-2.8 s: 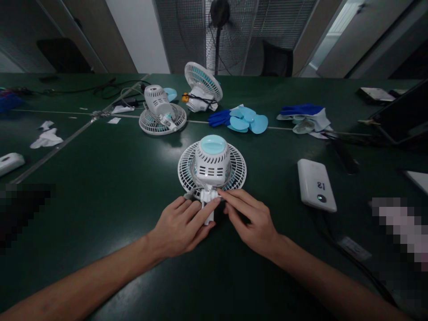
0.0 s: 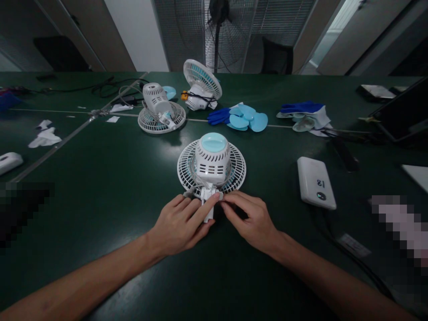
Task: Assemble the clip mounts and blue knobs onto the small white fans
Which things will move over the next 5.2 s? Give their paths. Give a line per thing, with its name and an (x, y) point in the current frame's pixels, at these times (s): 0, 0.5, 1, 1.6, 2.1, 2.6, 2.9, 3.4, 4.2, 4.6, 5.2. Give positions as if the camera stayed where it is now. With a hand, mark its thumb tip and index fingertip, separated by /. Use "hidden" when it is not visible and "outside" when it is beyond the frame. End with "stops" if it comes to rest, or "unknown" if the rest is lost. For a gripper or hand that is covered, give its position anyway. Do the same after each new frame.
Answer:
right hand: (225, 205)/(217, 202) (226, 213)/(217, 210) (233, 203)/(221, 192) (230, 203)/(220, 199) (232, 204)/(223, 204) (234, 202)/(222, 192) (232, 202)/(221, 197) (231, 204)/(222, 202) (233, 203)/(222, 201) (236, 202)/(222, 192) (235, 203)/(223, 195)

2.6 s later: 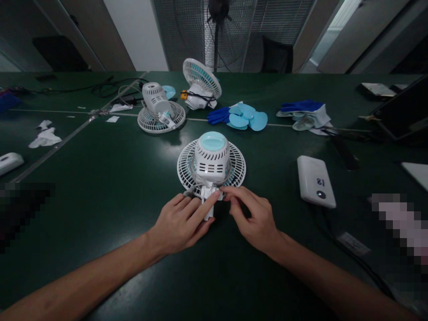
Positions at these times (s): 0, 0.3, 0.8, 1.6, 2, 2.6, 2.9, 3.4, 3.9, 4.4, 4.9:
right hand: (233, 201)/(221, 191) (232, 201)/(221, 196) (231, 203)/(222, 201) (232, 202)/(222, 200) (236, 201)/(222, 191) (235, 202)/(223, 194) (233, 201)/(220, 195) (237, 202)/(222, 194) (237, 206)/(221, 199) (234, 200)/(219, 193) (239, 203)/(221, 192)

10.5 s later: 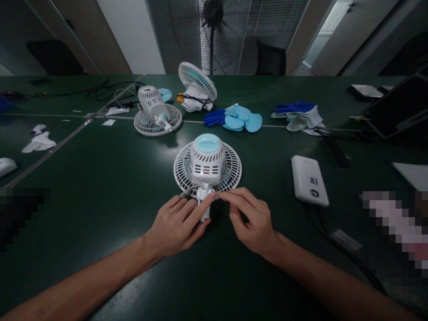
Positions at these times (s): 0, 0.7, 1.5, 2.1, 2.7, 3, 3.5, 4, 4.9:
right hand: (233, 204)/(217, 193) (234, 203)/(218, 193) (225, 202)/(218, 194) (225, 200)/(218, 197) (228, 203)/(220, 197) (228, 201)/(216, 197) (233, 202)/(219, 195) stops

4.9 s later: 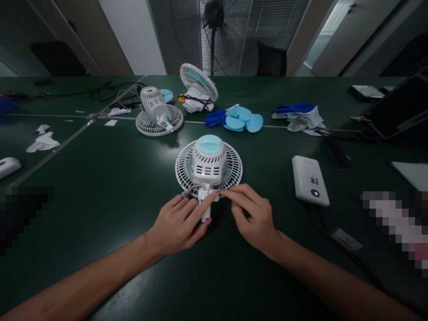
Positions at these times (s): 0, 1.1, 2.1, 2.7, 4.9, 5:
small white fan with blue motor cap: (209, 167) (116, 164) (88, 133) stops
left hand: (207, 217)/(214, 193) (100, 191)/(87, 180) (73, 151)/(66, 134) (169, 125)/(163, 114) (158, 124)/(154, 121) (168, 131)/(160, 124)
right hand: (236, 201)/(219, 193) (223, 218)/(209, 216) (224, 221)/(211, 221) (222, 222)/(211, 223) unknown

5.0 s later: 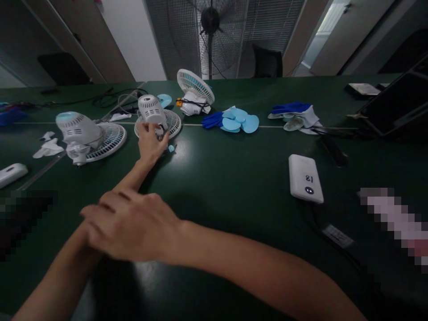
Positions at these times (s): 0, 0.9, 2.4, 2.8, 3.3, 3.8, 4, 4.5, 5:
small white fan without motor cap: (156, 119) (205, 155) (227, 176) stops
light blue knob with bolt: (172, 149) (201, 190) (246, 212) (237, 221) (234, 210) (232, 210) (232, 211) (230, 209) (231, 239)
left hand: (166, 134)/(159, 128) (203, 193)/(211, 184) (211, 243)/(220, 231) (210, 235)/(217, 223) (212, 234)/(216, 223) (211, 231)/(216, 222) stops

